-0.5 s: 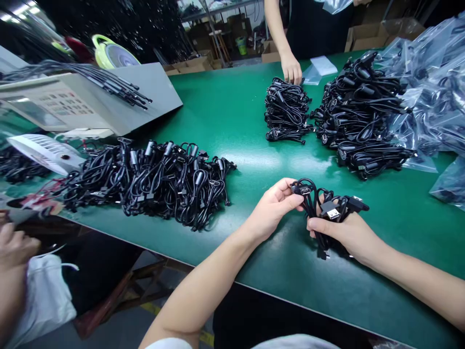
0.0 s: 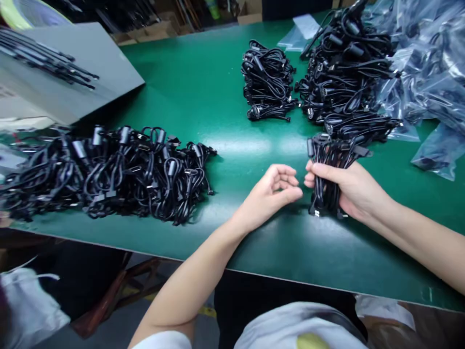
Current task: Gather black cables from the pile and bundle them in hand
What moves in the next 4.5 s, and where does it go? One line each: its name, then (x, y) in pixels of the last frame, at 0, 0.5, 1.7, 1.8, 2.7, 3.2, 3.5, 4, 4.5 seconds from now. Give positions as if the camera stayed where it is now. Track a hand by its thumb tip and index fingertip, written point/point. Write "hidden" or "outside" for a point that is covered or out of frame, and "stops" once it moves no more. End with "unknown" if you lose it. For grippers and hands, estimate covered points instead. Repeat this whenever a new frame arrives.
bundle of black cables: (331, 174) (339, 173) (334, 176) (345, 180) (327, 182) (326, 188) (320, 205) (317, 206) (311, 201)
coiled black cable: hidden hidden hidden hidden (191, 187) (205, 192) (254, 193) (288, 184) (293, 192)
left hand: (306, 193)/(296, 176) (322, 208)/(315, 212) (317, 214)/(316, 212) (314, 216)/(316, 217) (220, 197)/(213, 183) (211, 198)/(211, 192) (269, 190)/(256, 174) (281, 180)/(273, 175) (287, 177)/(283, 172)
right hand: (306, 169)/(309, 167) (312, 165)/(320, 165) (313, 169)/(319, 166) (316, 170)/(322, 166) (304, 172)/(302, 166) (305, 184)/(299, 175) (298, 205)/(287, 192) (300, 210)/(286, 204) (297, 204)/(290, 193)

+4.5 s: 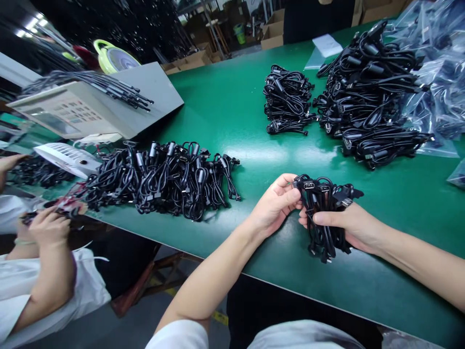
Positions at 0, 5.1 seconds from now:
left hand: (302, 190)/(298, 185) (158, 194)/(142, 182)
right hand: (311, 218)/(305, 206) (272, 199)/(281, 197)

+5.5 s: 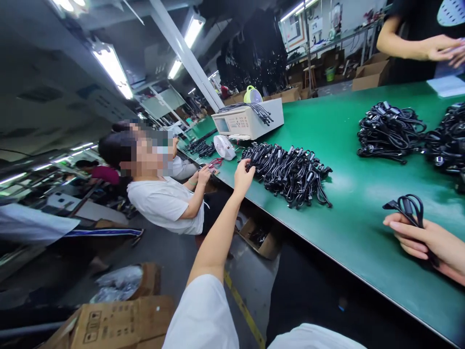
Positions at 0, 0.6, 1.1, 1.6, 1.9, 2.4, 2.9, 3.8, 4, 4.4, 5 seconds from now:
bundle of black cables: (416, 223) (413, 224) (411, 224) (416, 228) (415, 228) (410, 226) (396, 216) (408, 231) (409, 230) (409, 231) (456, 202)
left hand: (253, 169)/(252, 162) (256, 160)/(252, 158) (258, 159)/(256, 154) (283, 158)/(275, 145) (327, 175)/(323, 165) (401, 210)/(398, 202) (400, 216)/(387, 202) (397, 218)/(399, 204) (398, 218)/(400, 205) (400, 216)/(397, 201) (414, 231)/(409, 221)
right hand: (387, 222)/(387, 224) (387, 221)/(383, 223) (386, 221)/(384, 224) (388, 217)/(380, 222) (391, 224)/(386, 226) (388, 219)/(385, 226) (429, 223)/(411, 216) (389, 228)/(393, 230) (389, 231)/(391, 230) (390, 227)/(391, 226) (437, 193)/(446, 199)

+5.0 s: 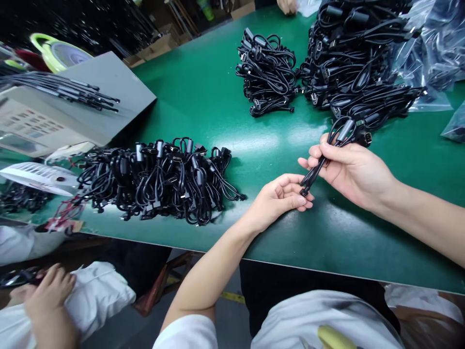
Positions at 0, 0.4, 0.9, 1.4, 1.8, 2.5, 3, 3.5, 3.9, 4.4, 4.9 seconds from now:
bundle of black cables: (334, 147) (325, 154) (332, 173) (329, 191) (325, 191) (322, 195) (322, 196) (316, 192) (333, 158) (333, 159) (334, 167)
coiled black cable: hidden hidden (194, 185) (240, 184) (284, 165) (295, 177) (297, 181) hidden hidden hidden hidden
left hand: (311, 199)/(308, 182) (316, 202)/(313, 185) (215, 189)/(203, 183) (236, 180)/(237, 179) (282, 157)/(273, 155) (292, 169)/(286, 159) (288, 166)/(297, 153) (294, 169)/(300, 153) (325, 199)/(314, 189) (317, 189)/(317, 184) (274, 174)/(274, 162)
right hand: (318, 144)/(326, 147) (315, 148)/(324, 150) (302, 168)/(306, 169) (294, 184)/(282, 181) (292, 186)/(299, 190) (289, 189)/(295, 194) (288, 188)/(291, 191) (293, 180)/(290, 180) (313, 144)/(318, 139) (313, 146)/(319, 144) (305, 164)/(308, 161)

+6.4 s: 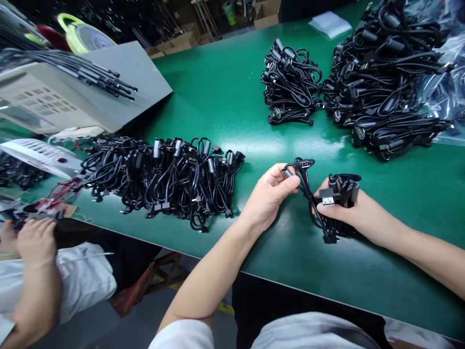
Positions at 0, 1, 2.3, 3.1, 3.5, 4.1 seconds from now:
bundle of black cables: (343, 202) (342, 197) (355, 186) (347, 204) (349, 206) (349, 207)
coiled black cable: hidden (231, 182) (231, 182) (244, 178) (321, 192) (319, 203)
left hand: (303, 177)/(294, 173) (325, 196)/(311, 181) (337, 212)/(332, 218) (254, 189)/(245, 174) (313, 168)/(312, 176) (307, 176)/(304, 173)
right hand: (314, 207)/(319, 208) (319, 194)/(321, 189) (334, 171)/(340, 175) (321, 202)/(320, 195) (319, 219)/(330, 219) (330, 223)/(337, 218)

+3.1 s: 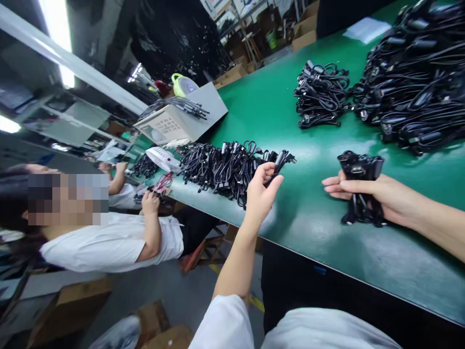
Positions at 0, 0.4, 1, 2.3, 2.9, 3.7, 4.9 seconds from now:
bundle of black cables: (361, 187) (363, 189) (363, 189) (355, 187) (373, 162) (371, 168) (371, 177)
coiled black cable: (276, 166) (335, 175) (332, 182) hidden hidden hidden hidden
left hand: (283, 176)/(278, 164) (329, 156)/(331, 165) (323, 161)/(323, 161) (335, 167)/(335, 169) (351, 186)/(342, 180) (358, 196)/(352, 192) (266, 178)/(258, 162)
right hand: (337, 184)/(338, 181) (335, 198)/(345, 200) (344, 201)/(353, 200) (334, 187)/(334, 177) (351, 168)/(357, 162) (354, 165)/(357, 161) (350, 170)/(346, 163)

